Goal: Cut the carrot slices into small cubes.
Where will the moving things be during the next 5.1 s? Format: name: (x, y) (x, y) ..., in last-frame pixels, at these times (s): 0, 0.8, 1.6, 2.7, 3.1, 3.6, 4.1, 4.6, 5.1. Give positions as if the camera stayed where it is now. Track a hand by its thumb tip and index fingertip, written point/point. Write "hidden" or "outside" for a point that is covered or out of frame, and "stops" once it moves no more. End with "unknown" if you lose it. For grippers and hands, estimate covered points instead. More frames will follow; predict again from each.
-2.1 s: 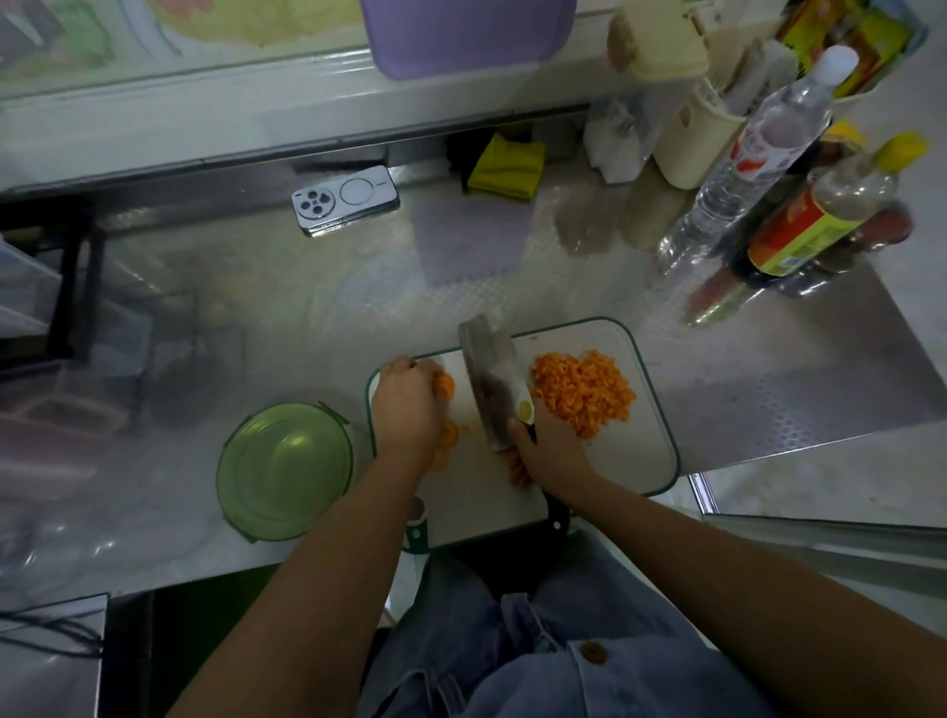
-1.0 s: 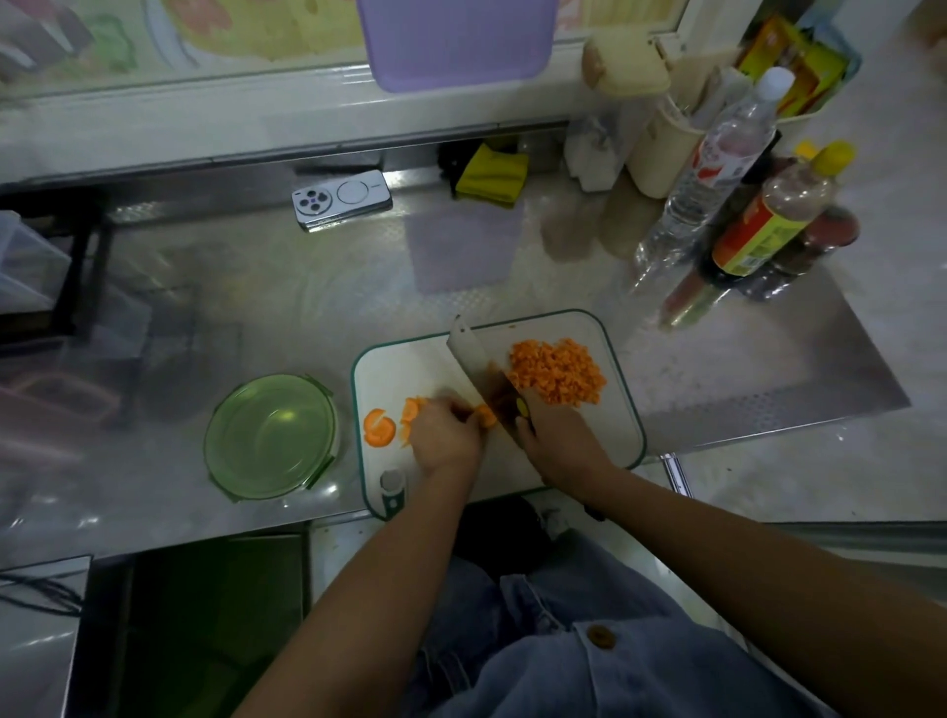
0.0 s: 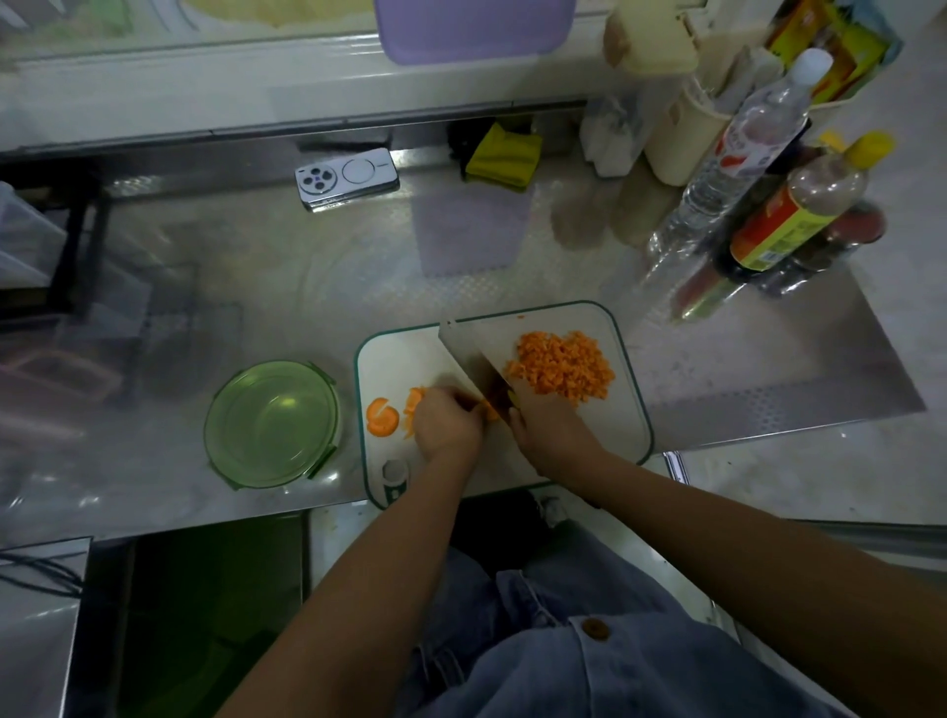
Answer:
steel cleaver with black handle: (484, 378) (483, 368) (471, 373) (522, 352) (504, 366) (497, 357) (483, 371) (484, 372) (475, 363)
right hand: (511, 404)/(505, 368) (508, 400)/(506, 367) (496, 408)/(496, 400) (536, 388)/(538, 385) (528, 403)/(530, 389) (518, 392)/(518, 371) (509, 408)/(505, 390) (507, 404)/(505, 376) (500, 401)/(498, 390)

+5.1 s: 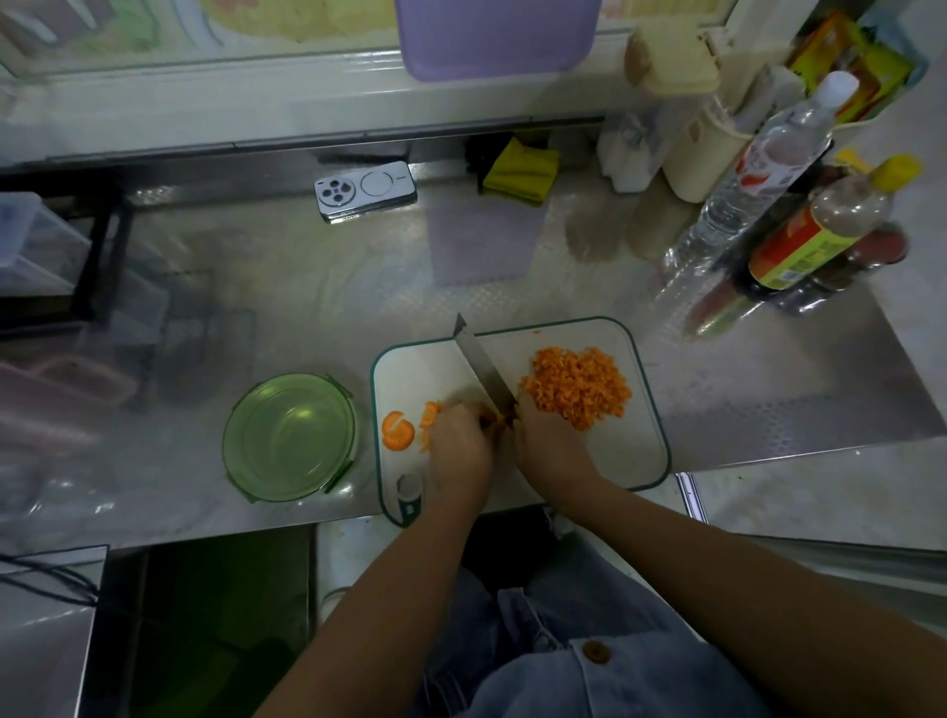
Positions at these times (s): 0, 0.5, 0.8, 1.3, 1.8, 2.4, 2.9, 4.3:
steel cleaver with black handle: (491, 379) (498, 380) (496, 389) (497, 374) (491, 396) (491, 387) (476, 388) (474, 396)
left hand: (498, 419)/(498, 418) (489, 423)/(484, 412) (479, 432)/(491, 424) (489, 426)/(487, 427) (479, 427)/(490, 423) (477, 428)/(482, 426) (484, 430)/(487, 437) (427, 435)/(416, 423)
right hand: (517, 418)/(515, 407) (524, 413)/(524, 384) (522, 427)/(519, 406) (519, 410)/(522, 382) (519, 433)/(515, 425) (517, 422)/(517, 408) (505, 428)/(502, 419) (493, 429)/(493, 413)

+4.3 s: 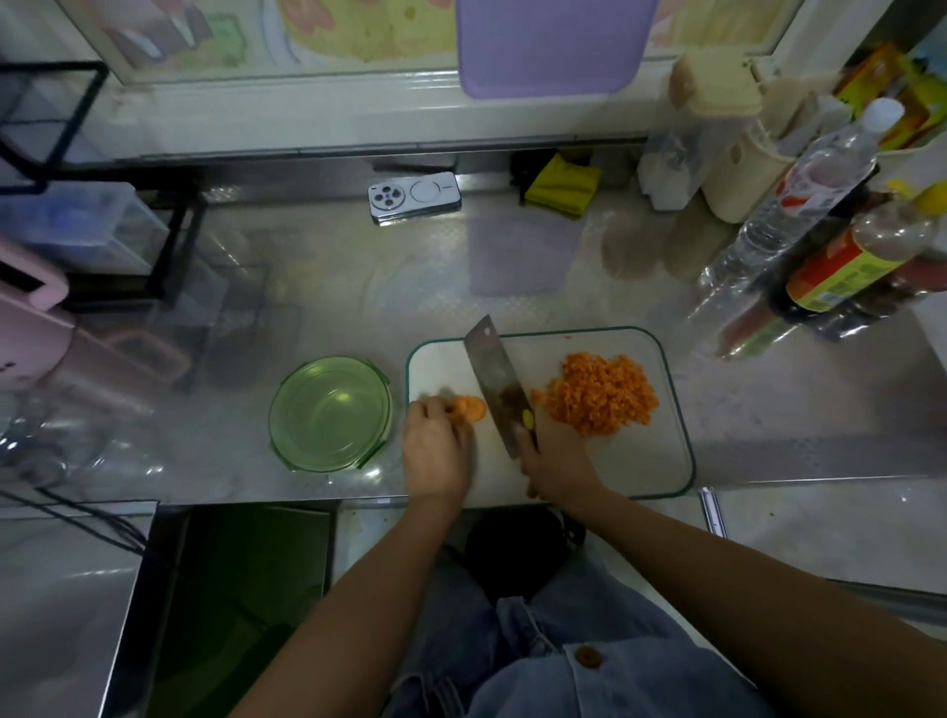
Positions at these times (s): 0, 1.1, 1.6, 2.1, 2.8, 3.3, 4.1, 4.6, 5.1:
steel cleaver with black handle: (503, 391) (543, 379) (537, 383) (512, 394) (528, 387) (525, 389) (529, 386) (541, 394) (550, 395)
bunch of cut carrot slices: (468, 409) (482, 407) (485, 404) (479, 408) (484, 408) (486, 410) (492, 412) (523, 428) (521, 428)
left hand: (455, 425)/(446, 413) (483, 407)/(467, 409) (487, 404)/(472, 405) (481, 403)/(468, 406) (483, 408)/(479, 401) (481, 403)/(475, 394) (483, 407)/(483, 403) (518, 415)/(505, 426) (514, 425)/(513, 419)
right hand: (519, 423)/(520, 409) (556, 412)/(554, 419) (553, 420)/(552, 422) (533, 428)/(530, 419) (548, 423)/(549, 427) (547, 426)/(547, 428) (553, 421)/(551, 419) (565, 429)/(564, 423) (570, 430)/(575, 434)

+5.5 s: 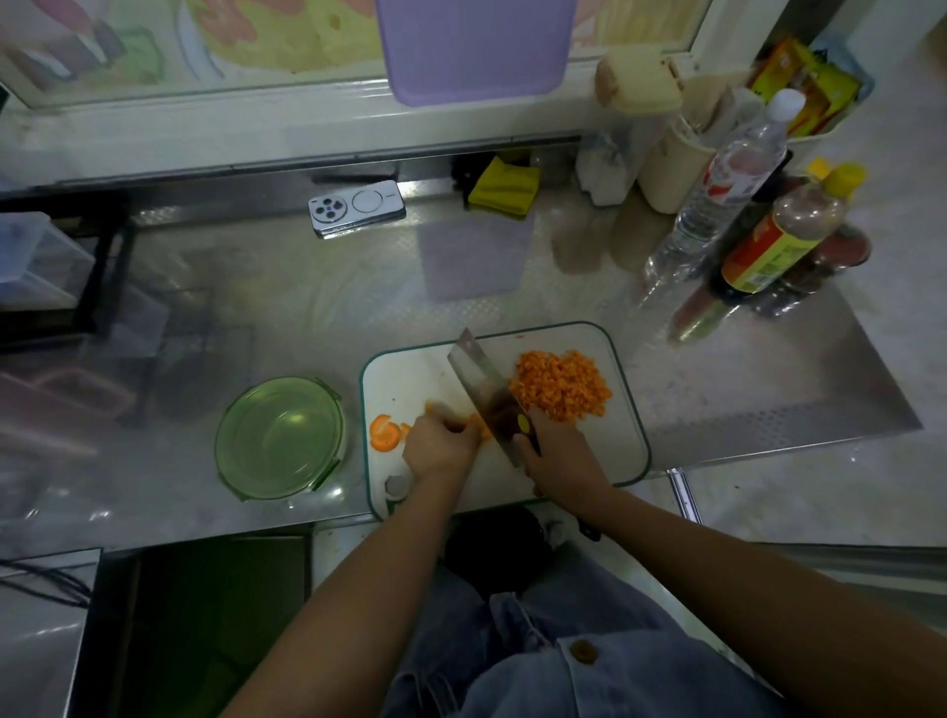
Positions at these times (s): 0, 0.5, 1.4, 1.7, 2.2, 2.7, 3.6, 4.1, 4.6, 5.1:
steel cleaver with black handle: (493, 397) (475, 403) (470, 406) (464, 400) (517, 360) (493, 392) (477, 400) (471, 385) (466, 397) (462, 402)
left hand: (478, 419)/(467, 432) (474, 426)/(469, 434) (475, 423)/(465, 430) (478, 427)/(465, 433) (470, 433)/(475, 402) (480, 424)/(473, 426) (463, 432)/(464, 413) (451, 435)/(463, 411) (453, 436)/(452, 429) (462, 432)/(459, 439)
right hand: (515, 430)/(520, 425) (510, 438)/(507, 430) (504, 439)/(503, 436) (497, 433)/(494, 424) (534, 399)/(543, 407) (519, 426)/(522, 426) (508, 435)/(506, 429) (497, 422)/(498, 409) (499, 433)/(496, 425) (492, 439)/(494, 424)

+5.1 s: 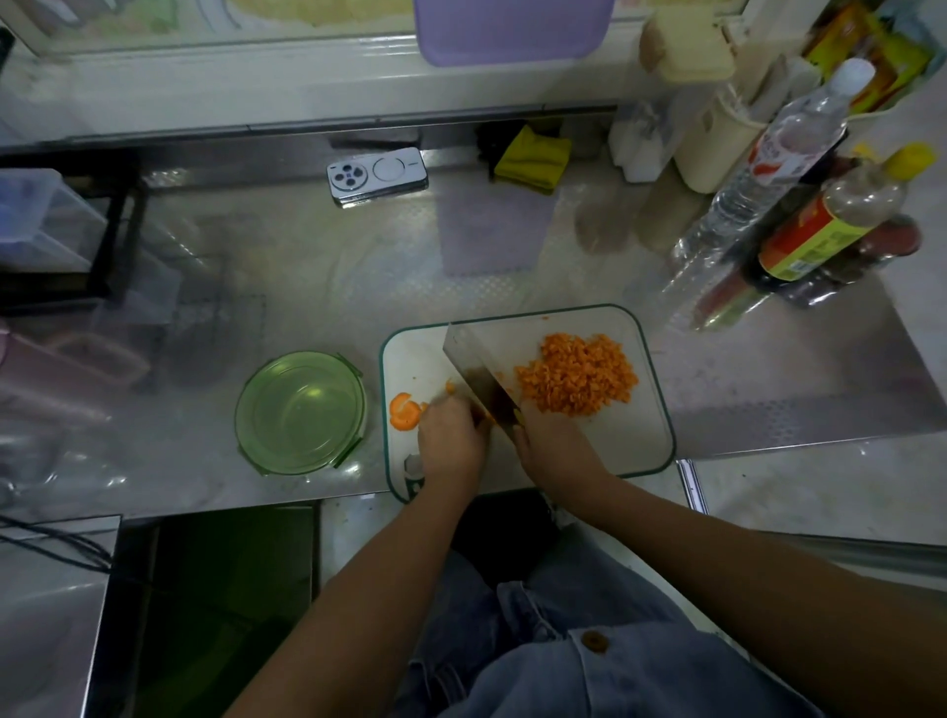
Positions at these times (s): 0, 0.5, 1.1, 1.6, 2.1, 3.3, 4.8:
steel cleaver with black handle: (485, 383) (502, 359) (498, 372) (494, 376) (511, 377) (501, 379) (487, 376)
round carrot slices: (404, 412) (404, 412) (426, 415) (432, 412) (436, 391) (495, 415) (494, 416)
left hand: (483, 414)/(479, 421) (469, 420)/(465, 418) (402, 421)/(405, 400) (405, 412)/(409, 406) (436, 390)/(434, 377) (494, 403)/(482, 412) (490, 407)/(484, 412)
right hand: (515, 423)/(516, 407) (525, 396)/(525, 397) (520, 411)/(522, 419) (516, 414)/(514, 414) (531, 412)/(534, 425) (530, 413)/(531, 402) (516, 416)/(516, 402)

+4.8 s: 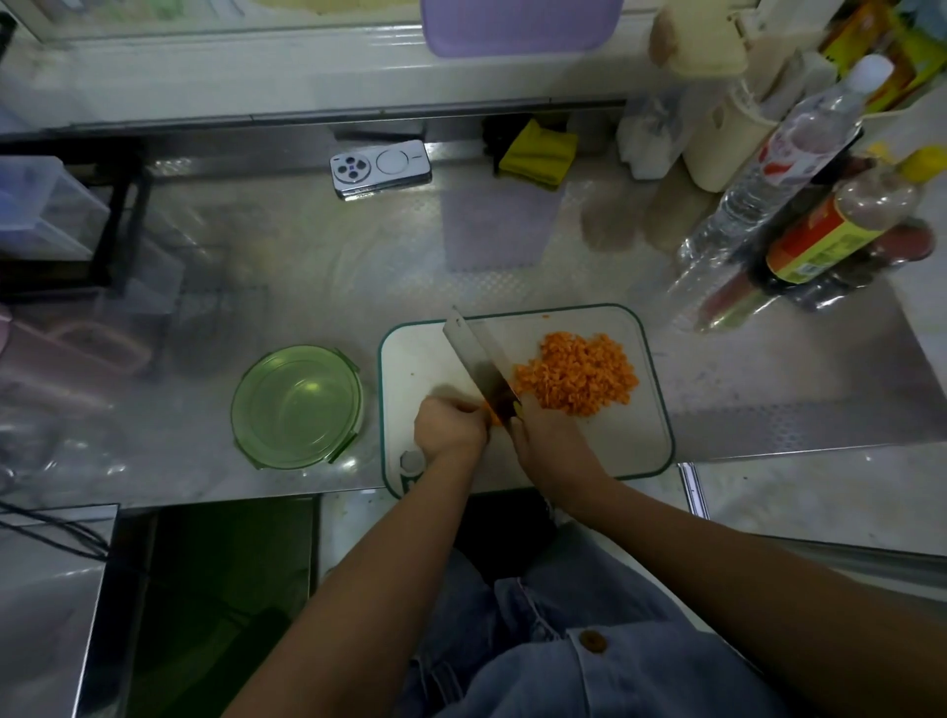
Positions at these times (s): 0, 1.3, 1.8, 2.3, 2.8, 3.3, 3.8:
steel cleaver with black handle: (485, 375) (550, 348) (532, 357) (507, 364) (487, 376) (488, 370) (481, 379)
round carrot slices: (491, 415) (512, 401) (511, 404) (491, 413) stops
left hand: (488, 405)/(481, 410) (478, 426)/(502, 404) (500, 412)/(501, 400) (497, 423)/(481, 405) (490, 415)/(486, 414) stops
right hand: (513, 416)/(514, 402) (563, 391)/(566, 399) (551, 397)/(555, 408) (532, 402)/(534, 400) (519, 419)/(519, 418) (514, 408)/(517, 398) (515, 419)/(512, 406)

